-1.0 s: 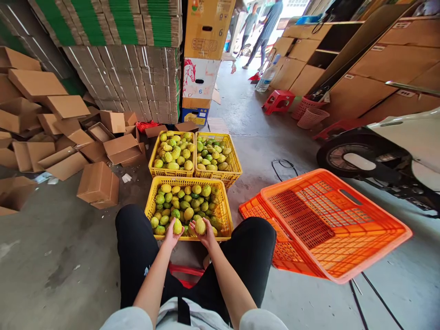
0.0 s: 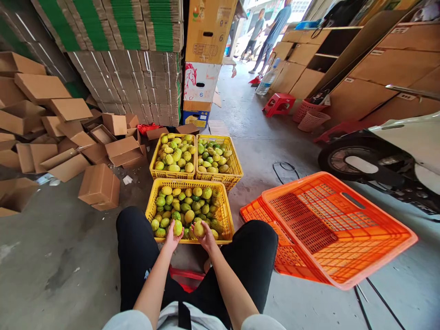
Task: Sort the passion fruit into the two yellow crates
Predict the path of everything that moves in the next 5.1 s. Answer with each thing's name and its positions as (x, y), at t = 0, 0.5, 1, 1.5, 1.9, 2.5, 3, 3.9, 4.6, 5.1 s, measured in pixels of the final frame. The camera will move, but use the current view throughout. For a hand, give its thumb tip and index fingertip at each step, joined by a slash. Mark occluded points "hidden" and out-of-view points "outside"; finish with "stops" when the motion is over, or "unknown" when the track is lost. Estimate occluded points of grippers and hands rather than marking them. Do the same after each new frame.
right hand: (200, 220)/(200, 222) (204, 219)/(200, 219) (203, 219)/(202, 221) (205, 219)/(201, 218) (205, 220)/(204, 222) (204, 222)/(201, 219) (207, 222)/(205, 220) (204, 219)/(200, 215) (202, 220)/(200, 220) (210, 215)/(205, 215)

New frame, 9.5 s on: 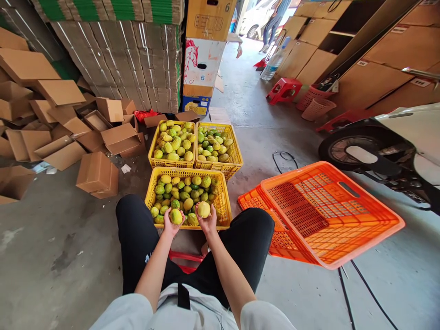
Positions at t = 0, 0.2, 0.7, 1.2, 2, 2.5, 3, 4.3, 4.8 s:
yellow-green passion fruit: (176, 216) (177, 212) (175, 217) (175, 215) (175, 214) (170, 207) (178, 214) (175, 209) (177, 213)
yellow passion fruit: (203, 209) (201, 208) (204, 212) (200, 208) (199, 217) (201, 213) (197, 216) (196, 209) (199, 211)
left hand: (172, 209)/(177, 208) (172, 208)/(176, 203) (174, 209)/(175, 208) (171, 209)/(174, 207) (172, 207)/(176, 206) (166, 205)/(170, 200) (175, 208)/(178, 205) stops
right hand: (209, 204)/(204, 202) (206, 204)/(201, 199) (205, 205)/(203, 202) (208, 204)/(203, 201) (199, 206)/(197, 206) (202, 204)/(197, 203) (200, 208)/(198, 207) (201, 203)/(198, 203) (203, 205)/(199, 202)

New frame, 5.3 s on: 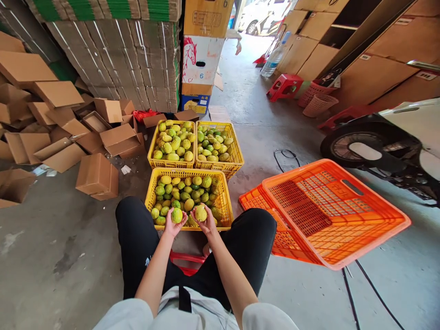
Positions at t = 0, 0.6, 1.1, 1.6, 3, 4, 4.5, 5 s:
yellow passion fruit: (201, 214) (191, 193) (189, 204) stops
green passion fruit: hidden hidden hidden hidden hidden (206, 199) (203, 201) (197, 197)
left hand: (174, 208)/(180, 208) (177, 212)/(179, 213) (178, 213)/(180, 215) (182, 208)/(187, 207) (183, 229)/(184, 216) (180, 206)/(183, 213) (186, 216)/(180, 218) (187, 222)/(179, 216)
right hand: (202, 205)/(202, 204) (193, 183)/(193, 185) (196, 194)/(198, 195) (194, 222)/(193, 221) (191, 225)/(195, 214) (198, 215)/(198, 209) (197, 201)/(201, 198) (198, 192)/(199, 194)

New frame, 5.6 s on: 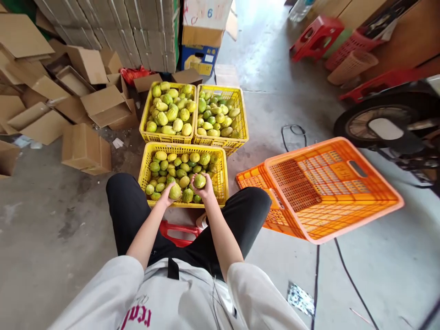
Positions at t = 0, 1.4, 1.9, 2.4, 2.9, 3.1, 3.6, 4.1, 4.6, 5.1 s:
green passion fruit: (200, 182) (201, 190) (198, 188) (200, 191) (201, 185) (201, 189) (197, 189) (199, 191) (197, 186) (198, 192)
left hand: (175, 179)/(178, 185) (168, 181)/(175, 180) (165, 183)/(172, 180) (163, 182)/(172, 179) (162, 183)/(170, 178) (162, 182)/(170, 179) (164, 185)/(170, 179) stops
right hand: (202, 170)/(198, 173) (204, 183)/(202, 182) (205, 186)/(201, 180) (203, 184)/(200, 182) (206, 182)/(202, 179) (205, 183)/(202, 182) (202, 185)/(199, 181) (201, 183)/(199, 182) (203, 182)/(200, 181) (199, 184)/(200, 186)

